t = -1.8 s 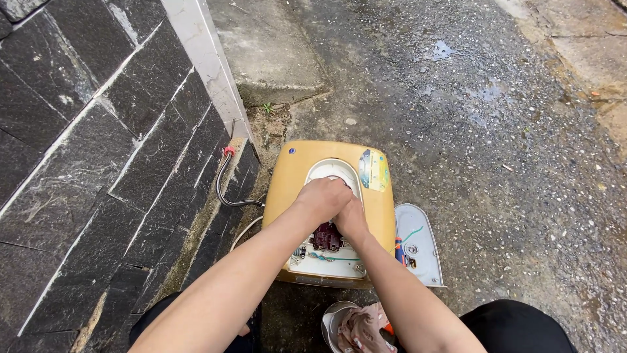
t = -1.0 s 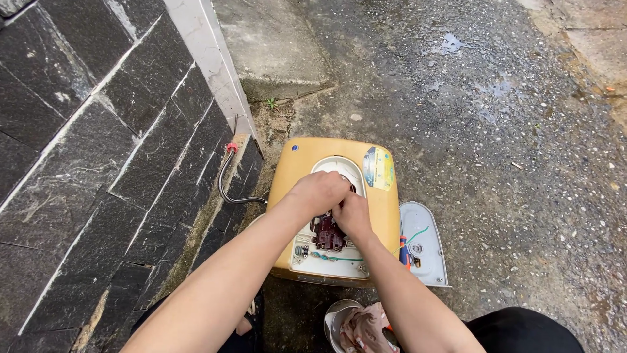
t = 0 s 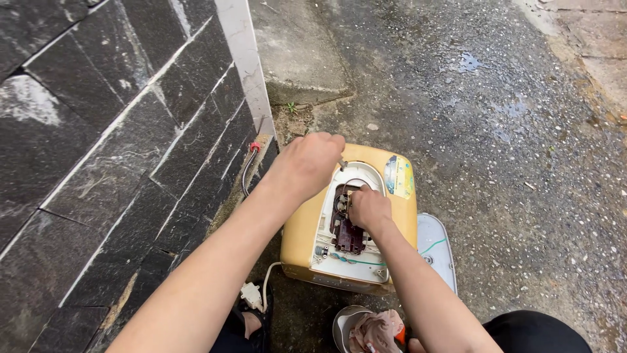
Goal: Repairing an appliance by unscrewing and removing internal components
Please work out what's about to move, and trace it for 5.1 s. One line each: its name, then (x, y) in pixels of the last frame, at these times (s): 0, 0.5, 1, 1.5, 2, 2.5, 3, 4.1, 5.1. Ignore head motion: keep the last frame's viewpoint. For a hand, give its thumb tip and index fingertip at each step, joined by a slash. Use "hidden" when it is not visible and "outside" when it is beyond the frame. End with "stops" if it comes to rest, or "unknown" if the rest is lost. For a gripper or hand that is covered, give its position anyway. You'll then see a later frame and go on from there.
left hand: (320, 152)/(333, 155) (311, 149)/(323, 151) (330, 155)/(336, 158) (342, 168)/(345, 169) (359, 189)/(360, 189) (358, 194)/(357, 193) (359, 191)/(354, 188) (359, 190)/(358, 186) (366, 188)/(361, 186)
right hand: (353, 210)/(358, 205) (356, 205)/(357, 203) (356, 205)/(357, 202) (355, 209)/(356, 198) (362, 198)/(363, 198) (356, 198)/(357, 201) (358, 200)/(358, 203) stops

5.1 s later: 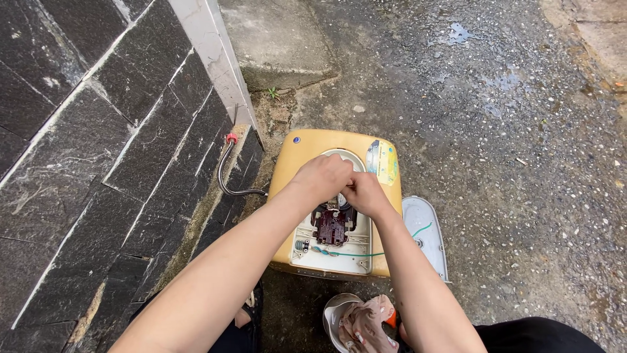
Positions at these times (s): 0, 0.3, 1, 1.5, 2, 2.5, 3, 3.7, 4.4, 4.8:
left hand: (346, 177)/(341, 175) (342, 182)/(339, 177) (336, 183)/(333, 177) (339, 185)/(334, 179) (347, 183)/(339, 177) (342, 184)/(338, 179) (345, 190)/(342, 181) (343, 185)/(341, 180) (341, 186)/(339, 182) (346, 179)/(341, 176)

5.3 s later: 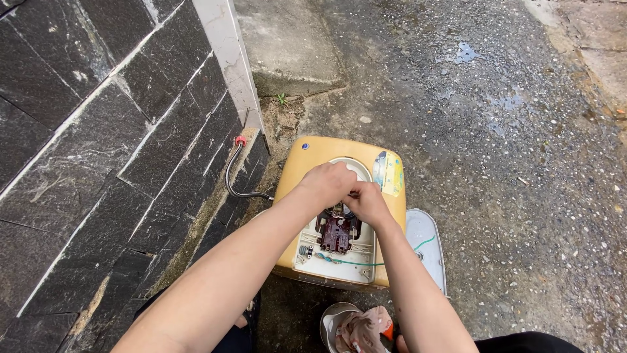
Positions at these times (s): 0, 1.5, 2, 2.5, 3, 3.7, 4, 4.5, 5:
small metal wrench: hidden hidden hidden hidden hidden hidden (325, 153) (298, 189) (299, 187)
left hand: (346, 188)/(344, 186) (347, 190)/(348, 187) (353, 190)/(352, 185) (347, 192)/(348, 186) (345, 186)/(347, 184) (322, 144)/(326, 146) (322, 142)/(315, 141) (292, 188)/(285, 178) (294, 183)/(289, 172)

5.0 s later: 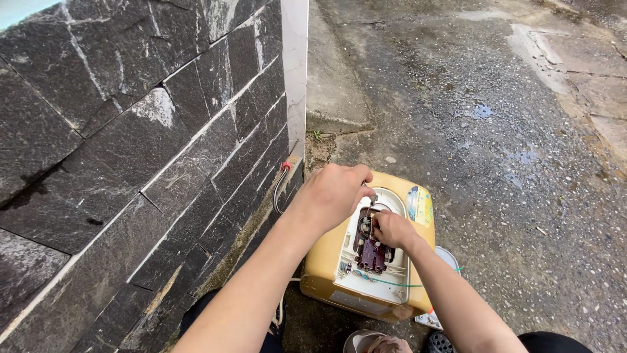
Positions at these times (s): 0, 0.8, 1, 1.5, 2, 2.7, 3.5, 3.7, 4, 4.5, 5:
left hand: (369, 191)/(364, 183) (371, 194)/(365, 188) (371, 196)/(364, 190) (376, 197)/(369, 191) (374, 199)/(365, 193) (378, 204)/(374, 200) (387, 217)/(387, 215) (380, 225)/(382, 211) (373, 226)/(376, 215) (387, 222)/(384, 215) (386, 221)/(384, 215)

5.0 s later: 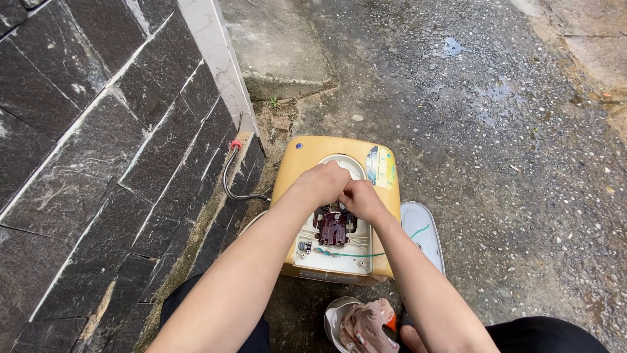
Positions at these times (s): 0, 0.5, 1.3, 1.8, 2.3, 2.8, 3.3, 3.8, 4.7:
left hand: (341, 192)/(340, 186) (335, 195)/(337, 190) (336, 198)/(336, 188) (349, 195)/(343, 186) (340, 193)/(336, 186) (319, 166)/(312, 165) (296, 165)/(290, 164) (300, 173)/(295, 176) (299, 176)/(293, 177)
right hand: (340, 196)/(345, 199) (335, 196)/(339, 200) (335, 197)/(336, 199) (344, 196)/(347, 199) (336, 194)/(342, 199) (334, 203)/(335, 197) (343, 173)/(346, 171) (443, 228)/(443, 231) (354, 194)/(354, 188)

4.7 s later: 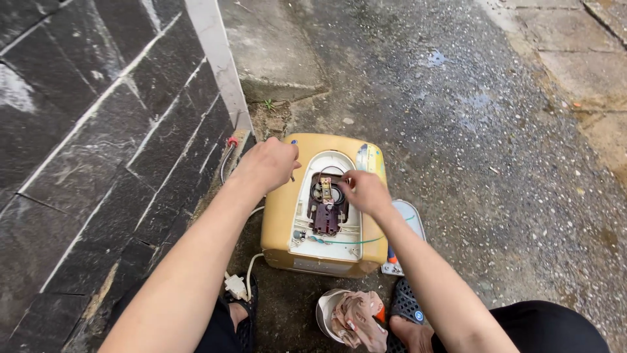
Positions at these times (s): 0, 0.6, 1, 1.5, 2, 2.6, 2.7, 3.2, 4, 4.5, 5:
small metal wrench: (292, 176) (264, 183) (290, 183) (316, 190) (316, 197) (314, 198) (315, 197) hidden hidden hidden hidden
copper-colored metal bracket: (326, 190) (329, 179) (417, 158) hidden hidden (404, 253) (399, 255) (403, 245) stops
left hand: (297, 163)/(291, 164) (270, 163)/(265, 168) (293, 166)/(289, 169) (315, 181)/(309, 183) (315, 189)/(310, 189) (314, 191)/(307, 190) (314, 190)/(308, 190) (312, 170)/(311, 172) (309, 176)/(314, 176) (318, 193)/(308, 195) (321, 188)/(312, 194)
right hand: (347, 185)/(346, 180) (324, 186)/(336, 176) (418, 153)/(414, 144) (411, 269)/(413, 268) (417, 265)/(414, 261) (406, 259)/(408, 253) (409, 252)/(411, 249) (366, 164)/(363, 163) (326, 194)/(328, 195) stops

